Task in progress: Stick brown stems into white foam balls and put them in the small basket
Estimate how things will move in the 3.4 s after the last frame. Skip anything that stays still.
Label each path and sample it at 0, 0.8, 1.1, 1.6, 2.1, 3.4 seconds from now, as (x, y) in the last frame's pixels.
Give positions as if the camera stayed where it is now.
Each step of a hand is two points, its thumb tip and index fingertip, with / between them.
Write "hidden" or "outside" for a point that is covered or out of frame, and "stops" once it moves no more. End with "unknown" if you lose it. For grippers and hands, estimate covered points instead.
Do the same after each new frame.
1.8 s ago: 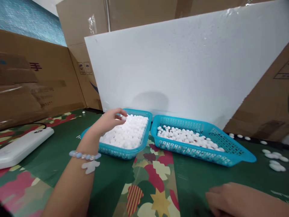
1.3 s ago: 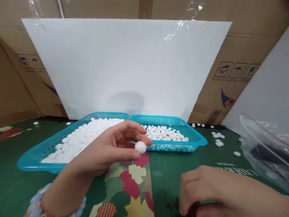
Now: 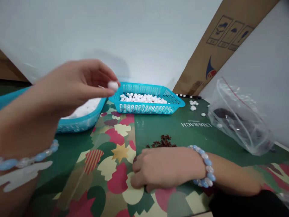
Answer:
white foam ball: hidden (137, 99) (145, 104) (146, 107) (148, 107) (157, 116)
small brown stem: hidden (150, 113) (158, 106) (156, 107) (159, 110) (168, 118)
right hand: (145, 190)/(142, 188) (151, 113)/(150, 115) (158, 110)/(167, 105) (158, 114)/(167, 108) (159, 112)/(168, 108) (167, 115)/(179, 113)

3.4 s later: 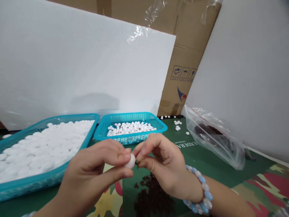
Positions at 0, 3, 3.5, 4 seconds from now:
white foam ball: (130, 161) (15, 104) (28, 110) (89, 129)
small brown stem: (137, 163) (6, 101) (19, 108) hidden
left hand: (129, 167)/(133, 164) (18, 105)/(4, 96) (31, 111)/(19, 100) (93, 138)/(79, 110)

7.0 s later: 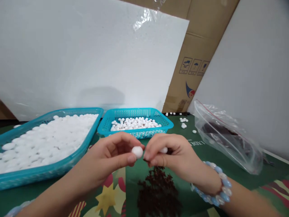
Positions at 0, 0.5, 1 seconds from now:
white foam ball: (137, 152) (139, 159) (141, 166)
small brown stem: (146, 160) (148, 166) (149, 166)
left hand: (139, 155)/(141, 150) (142, 165)/(142, 158) (145, 173)/(136, 179)
right hand: (145, 163)/(150, 166) (147, 168)/(153, 152) (146, 166)/(159, 162)

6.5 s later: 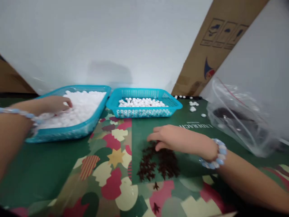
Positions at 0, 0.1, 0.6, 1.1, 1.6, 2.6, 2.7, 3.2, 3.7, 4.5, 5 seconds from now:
white foam ball: hidden hidden hidden (170, 134) (164, 105) (176, 104) (176, 106) (174, 108) (172, 110) hidden hidden
white foam ball: hidden hidden (157, 171) (162, 133) (157, 102) (169, 98) (169, 100) (167, 103) (165, 106) hidden hidden
white foam ball: hidden hidden hidden (59, 96) (119, 98) (146, 93) (147, 94) (147, 103) (145, 112) stops
white foam ball: hidden hidden hidden hidden (124, 90) (139, 103) (139, 105) hidden hidden hidden hidden
small brown stem: hidden hidden hidden (151, 142) (143, 107) (152, 104) (152, 105) (151, 113) hidden hidden hidden
right hand: (156, 148)/(152, 146) (157, 150)/(152, 146) (152, 186)/(159, 188) (150, 138)/(152, 144) (144, 105)/(143, 106) (155, 97)/(153, 106) (155, 97)/(154, 107) (155, 110)/(161, 121) (153, 109)/(151, 110) (159, 107)/(144, 110) (156, 108)/(145, 107)

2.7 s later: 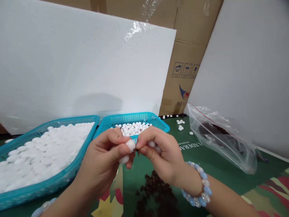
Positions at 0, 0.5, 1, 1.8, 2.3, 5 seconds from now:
white foam ball: (158, 149) (157, 153) (155, 158) hidden hidden hidden
white foam ball: (152, 144) (150, 148) (148, 153) hidden hidden hidden
white foam ball: (131, 145) (131, 157) (131, 163) (133, 160) (133, 159) hidden
small brown stem: (137, 151) (137, 163) hidden hidden hidden hidden
left hand: (136, 146)/(126, 149) (133, 168)/(134, 164) (134, 178)/(134, 180) (136, 166)/(132, 172) (132, 163)/(134, 173) unknown
right hand: (140, 143)/(140, 154) (141, 157)/(145, 174) (139, 155)/(135, 163) (144, 154)/(130, 160) (141, 154)/(130, 158) unknown

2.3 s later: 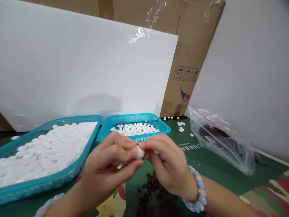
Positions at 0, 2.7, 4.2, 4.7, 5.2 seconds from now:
white foam ball: (140, 153) hidden (144, 178) (143, 160) (157, 138)

